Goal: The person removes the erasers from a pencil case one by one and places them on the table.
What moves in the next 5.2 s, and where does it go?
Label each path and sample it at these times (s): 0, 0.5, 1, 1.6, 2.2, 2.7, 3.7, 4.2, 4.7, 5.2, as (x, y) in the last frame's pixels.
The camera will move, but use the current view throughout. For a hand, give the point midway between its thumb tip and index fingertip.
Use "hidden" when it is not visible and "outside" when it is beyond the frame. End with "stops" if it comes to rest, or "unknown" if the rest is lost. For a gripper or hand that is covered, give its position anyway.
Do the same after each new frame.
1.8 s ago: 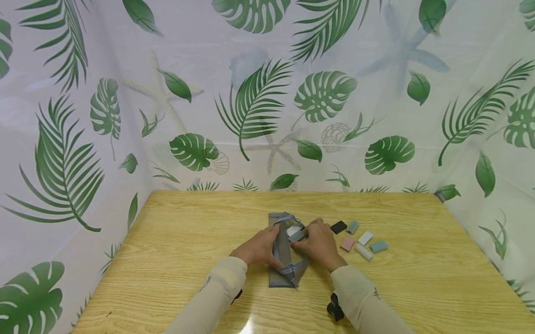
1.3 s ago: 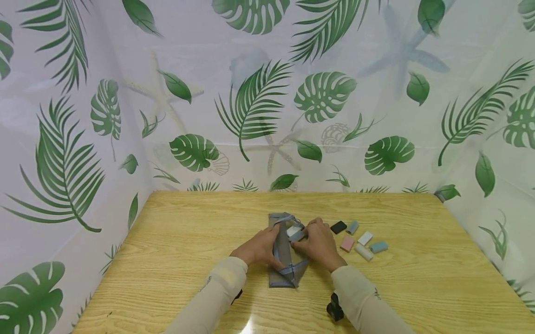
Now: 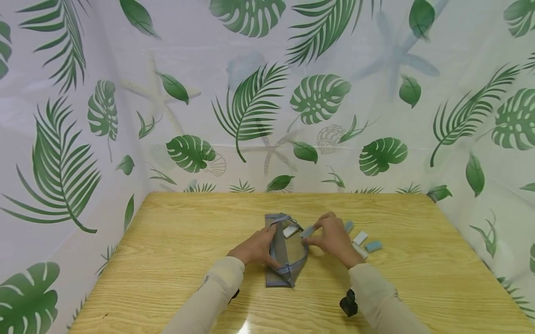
blue-gray eraser: (308, 232) (317, 231) (326, 233) (328, 237) (330, 239) stops
right hand: (314, 230) (322, 229) (329, 231) (332, 236) (332, 238) (333, 238) (332, 240) (332, 235) (315, 233) (300, 233)

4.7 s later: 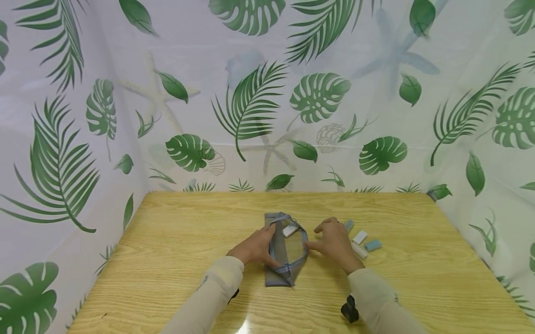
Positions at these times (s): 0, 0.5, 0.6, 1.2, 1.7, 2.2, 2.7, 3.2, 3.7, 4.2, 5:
white eraser: (289, 231) (289, 231) (289, 231) (289, 230) (290, 230) (290, 229) (290, 228) (291, 228) (291, 229) (292, 231) (301, 227)
right hand: (315, 232) (299, 233) (298, 232) (298, 231) (300, 229) (298, 230) (298, 228) (298, 228) (299, 229) (301, 231) (309, 227)

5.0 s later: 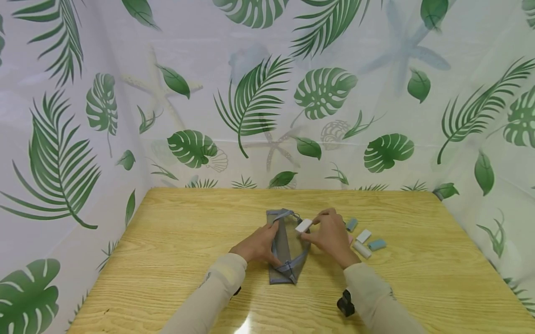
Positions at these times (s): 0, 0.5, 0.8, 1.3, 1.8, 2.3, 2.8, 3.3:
white eraser: (303, 225) (316, 215) (320, 214) (321, 222) (321, 223) (321, 223) (320, 223) hidden
right hand: (312, 226) (323, 216) (326, 215) (325, 224) stops

